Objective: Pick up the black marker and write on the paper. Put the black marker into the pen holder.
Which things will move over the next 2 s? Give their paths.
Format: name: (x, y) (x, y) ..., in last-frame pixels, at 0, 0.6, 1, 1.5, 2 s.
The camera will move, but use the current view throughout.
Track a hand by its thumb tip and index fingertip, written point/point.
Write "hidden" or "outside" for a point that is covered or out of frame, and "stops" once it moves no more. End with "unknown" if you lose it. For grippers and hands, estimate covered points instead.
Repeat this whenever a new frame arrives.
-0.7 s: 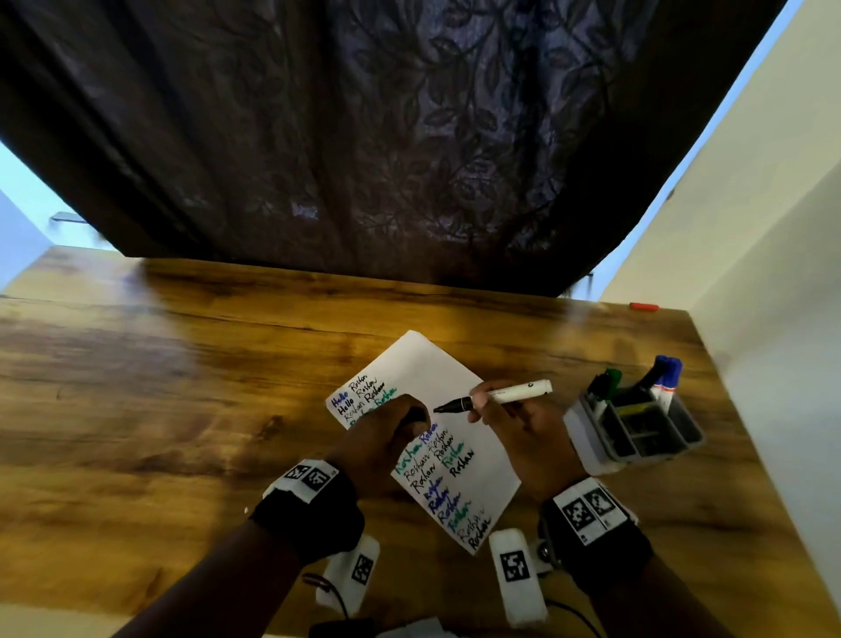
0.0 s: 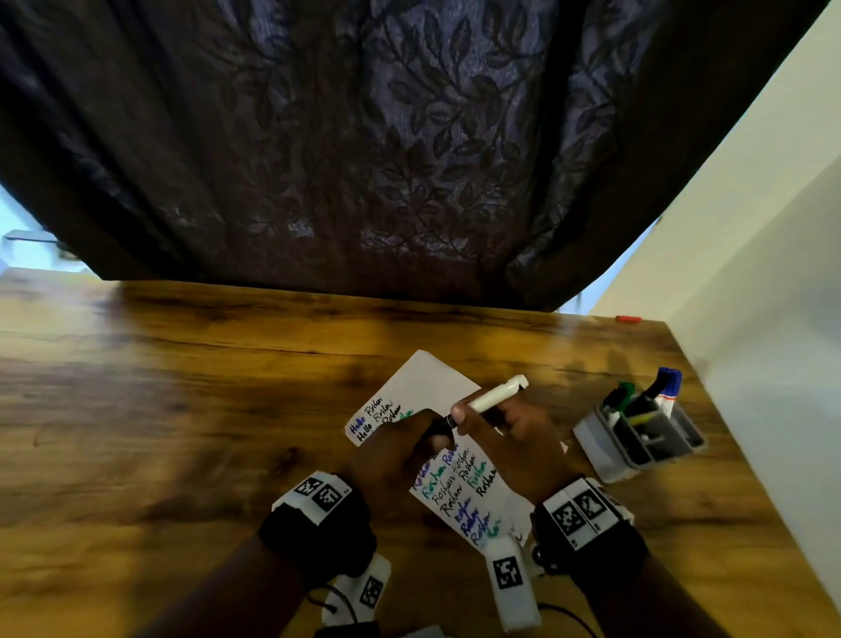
black marker with white barrel: (484, 401) (502, 407) (555, 447) (692, 405) (641, 429)
left hand: (433, 428)/(438, 446) (466, 415)/(464, 409) (557, 441)/(547, 438) (586, 434)/(581, 429) (578, 449)/(575, 444)
right hand: (456, 407)/(461, 418) (482, 403)/(483, 403) (544, 464)/(545, 450) (698, 401)/(708, 394) (631, 429)/(638, 421)

